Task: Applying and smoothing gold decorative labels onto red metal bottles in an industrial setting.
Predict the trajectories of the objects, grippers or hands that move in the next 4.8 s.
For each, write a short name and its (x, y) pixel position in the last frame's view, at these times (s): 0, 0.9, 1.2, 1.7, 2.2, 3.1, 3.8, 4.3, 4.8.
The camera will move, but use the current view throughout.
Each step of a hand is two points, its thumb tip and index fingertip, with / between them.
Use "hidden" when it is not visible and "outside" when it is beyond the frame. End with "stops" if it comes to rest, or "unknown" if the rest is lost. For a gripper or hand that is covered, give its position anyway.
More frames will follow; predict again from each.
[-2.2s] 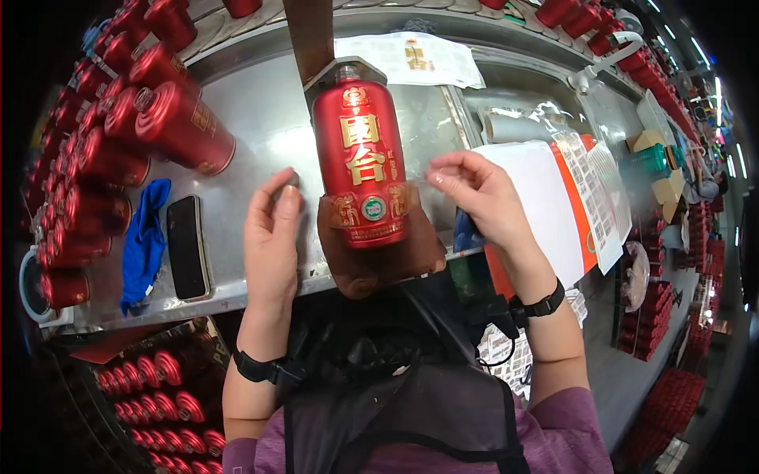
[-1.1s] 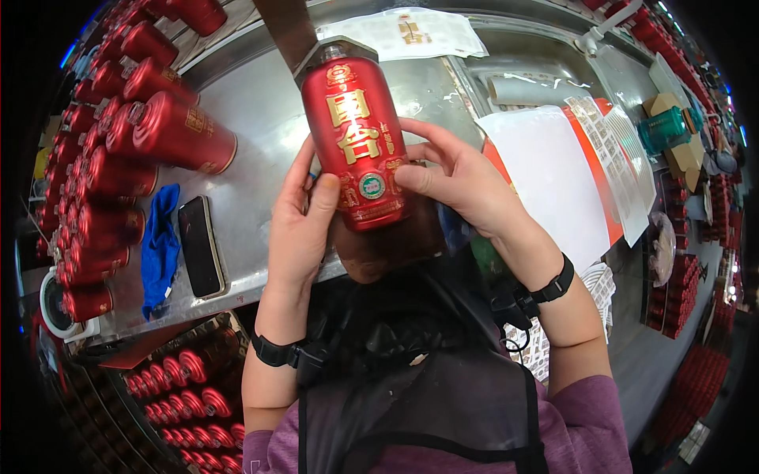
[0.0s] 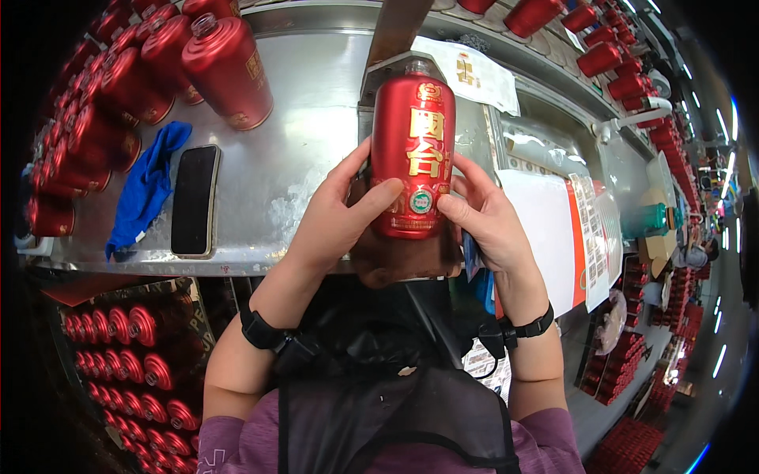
left hand: (402, 186)/(387, 140) (419, 185)/(382, 140) (414, 197)/(384, 142) (414, 228)/(382, 142) (411, 221)/(368, 147) (401, 197)/(380, 148) (407, 197)/(392, 151) (417, 192)/(401, 148) (421, 214)/(387, 141)
right hand: (436, 200)/(443, 153) (439, 197)/(442, 155) (437, 200)/(438, 155) (437, 199)/(437, 154) (452, 198)/(457, 155) (443, 207)/(448, 157) (442, 208)/(448, 157) (447, 204)/(450, 158) (438, 214)/(442, 153)

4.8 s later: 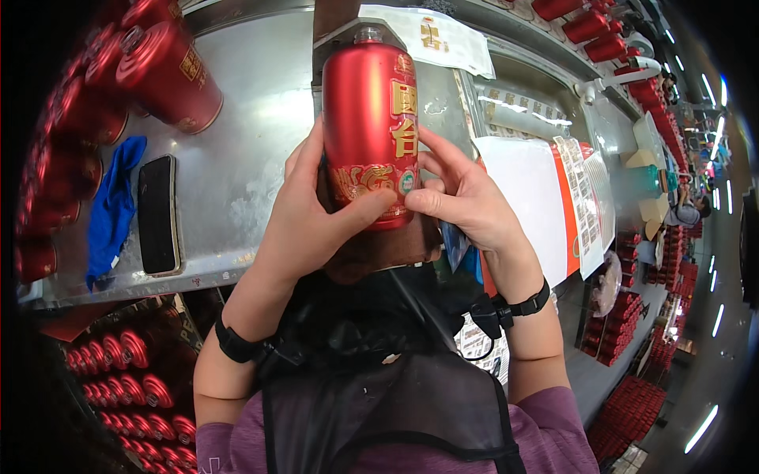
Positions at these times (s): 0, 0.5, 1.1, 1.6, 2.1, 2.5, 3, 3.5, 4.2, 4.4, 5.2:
red bottle with gold labels: (371, 130) (371, 132) (379, 129) (383, 132) (384, 132) (387, 132) (390, 130) (393, 129) (380, 131) (387, 125) (363, 135)
dark blue plastic scraper: (455, 243) (456, 247) (453, 238) (449, 230) (453, 232) (479, 205) (453, 235) (468, 225) (396, 200) (379, 211) (455, 133)
left hand: (389, 198)/(345, 120) (378, 193)/(337, 122) (386, 194)/(344, 120) (370, 192)/(340, 125) (366, 177)/(343, 121) (396, 241)/(336, 121) (380, 190)/(338, 126) (382, 206)/(331, 122) (378, 226)/(335, 128) (384, 226)/(345, 124) (365, 219)/(328, 117)
right hand: (408, 196)/(409, 126) (404, 211)/(405, 128) (399, 195)/(415, 125) (402, 189)/(410, 123) (403, 186)/(411, 123) (460, 146)/(438, 125) (407, 174)/(411, 136) (446, 150)/(431, 127) (407, 248)/(377, 214) (399, 245)/(376, 203) (410, 163)/(412, 134)

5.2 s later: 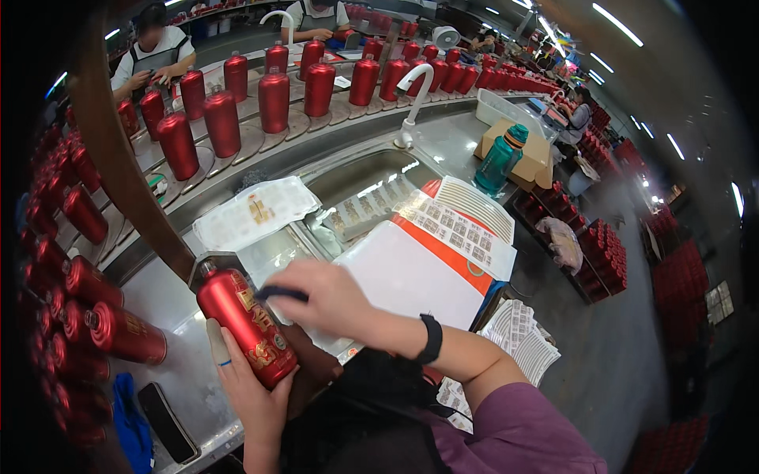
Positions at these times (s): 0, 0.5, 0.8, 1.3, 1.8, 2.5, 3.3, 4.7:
dark blue plastic scraper: (282, 295) (333, 292) (328, 338) (323, 337) (281, 299) (271, 312) (314, 337) (352, 351)
left hand: (287, 372)/(217, 329) (294, 372)/(220, 332) (290, 381)/(217, 336) (283, 380)/(215, 339) (288, 384)/(243, 352) (292, 378)/(262, 345) (290, 378)/(265, 352) (300, 370)/(273, 345)
right hand: (268, 333)/(260, 315) (329, 285)/(327, 268) (318, 313)/(311, 319) (286, 312)/(281, 316) (269, 298)/(261, 286) (266, 319)/(253, 313) (274, 335)/(277, 330) (298, 326)/(308, 328)

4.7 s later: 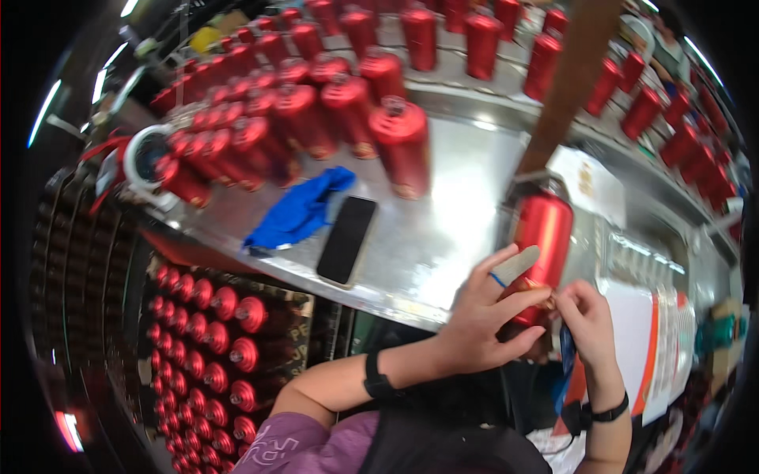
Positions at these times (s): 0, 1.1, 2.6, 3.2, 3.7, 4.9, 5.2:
red bottle with gold labels: (540, 249) (526, 248) (523, 249) (521, 249) (525, 252) (534, 253) (535, 253)
dark blue plastic scraper: (566, 353) (548, 346) (542, 335) (574, 294) (596, 273) (548, 300) (529, 317)
left hand: (534, 329)/(546, 293) (524, 281)/(505, 228) (519, 277)/(505, 225) (507, 318)/(491, 226) (505, 316)/(499, 229) (511, 319)/(514, 239) (519, 317)/(518, 241)
right hand: (554, 295)/(556, 304) (531, 294)/(537, 302) (531, 285)/(539, 292) (568, 288)/(571, 275) (585, 273)/(589, 259) (552, 330)/(547, 301) (542, 337)/(535, 311)

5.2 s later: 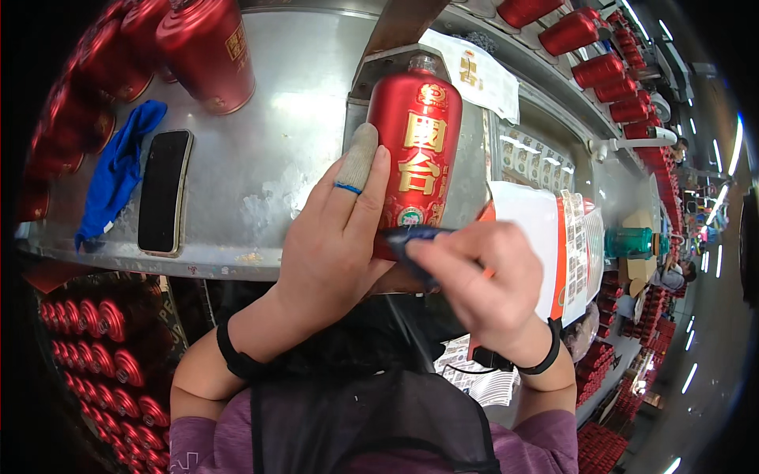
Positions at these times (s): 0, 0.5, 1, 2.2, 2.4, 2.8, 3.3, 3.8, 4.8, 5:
red bottle with gold labels: (414, 160) (413, 159) (405, 162) (401, 159) (401, 160) (405, 157) (418, 159) (420, 159) (403, 157) (398, 159)
dark blue plastic scraper: (415, 251) (461, 252) (462, 268) (428, 281) (429, 249) (420, 248) (441, 225) (424, 242) (454, 221) (469, 228)
left hand: (400, 244)/(386, 145) (409, 240)/(362, 130) (403, 240)/(357, 125) (378, 239)/(366, 137) (383, 241)/(362, 136) (387, 238)/(366, 135) (397, 244)/(389, 147) (402, 237)/(368, 142) (399, 244)/(374, 128) (394, 244)/(368, 124)
right hand: (437, 274)/(423, 245) (471, 273)/(461, 237) (453, 277)/(457, 250) (439, 291)/(435, 270) (440, 267)/(434, 244) (448, 252)/(435, 234) (452, 253)/(433, 228) (451, 266)/(425, 233) (453, 224)/(458, 203) (460, 229)/(463, 214)

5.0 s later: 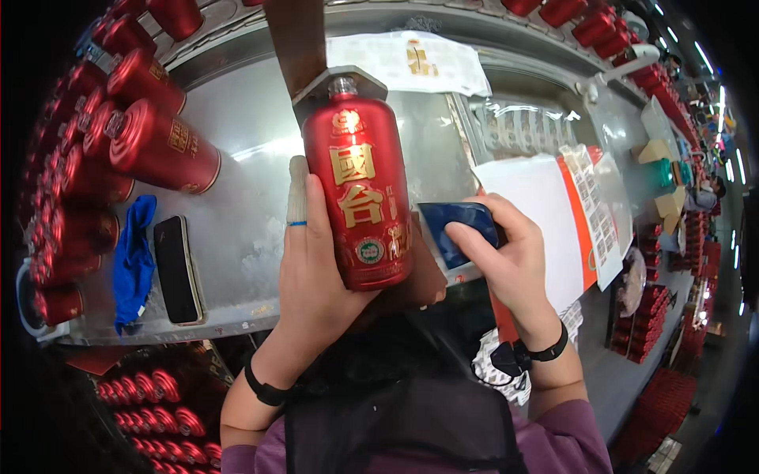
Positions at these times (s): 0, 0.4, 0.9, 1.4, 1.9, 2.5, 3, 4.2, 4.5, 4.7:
red bottle with gold labels: (359, 187) (355, 189) (340, 185) (337, 181) (325, 183) (318, 178) (310, 180) (311, 178) (312, 184) (363, 181)
dark blue plastic scraper: (457, 230) (423, 247) (454, 212) (468, 164) (430, 170) (384, 178) (576, 335) hidden hidden hidden
left hand: (389, 265)/(310, 171) (382, 271)/(301, 173) (360, 273)/(324, 186) (357, 270)/(324, 186) (348, 268)/(317, 200) (334, 257)/(279, 179) (329, 259)/(274, 191) (321, 255)/(286, 197) (327, 260)/(288, 201) (368, 263)/(329, 187)
right hand: (446, 234)/(448, 217) (429, 242)/(431, 220) (440, 216)/(443, 195) (432, 199)/(434, 172) (390, 208)/(390, 184) (410, 186)/(412, 161) (589, 305)/(573, 313) (606, 261)/(612, 272) (605, 254)/(602, 253) (631, 265)/(629, 265)

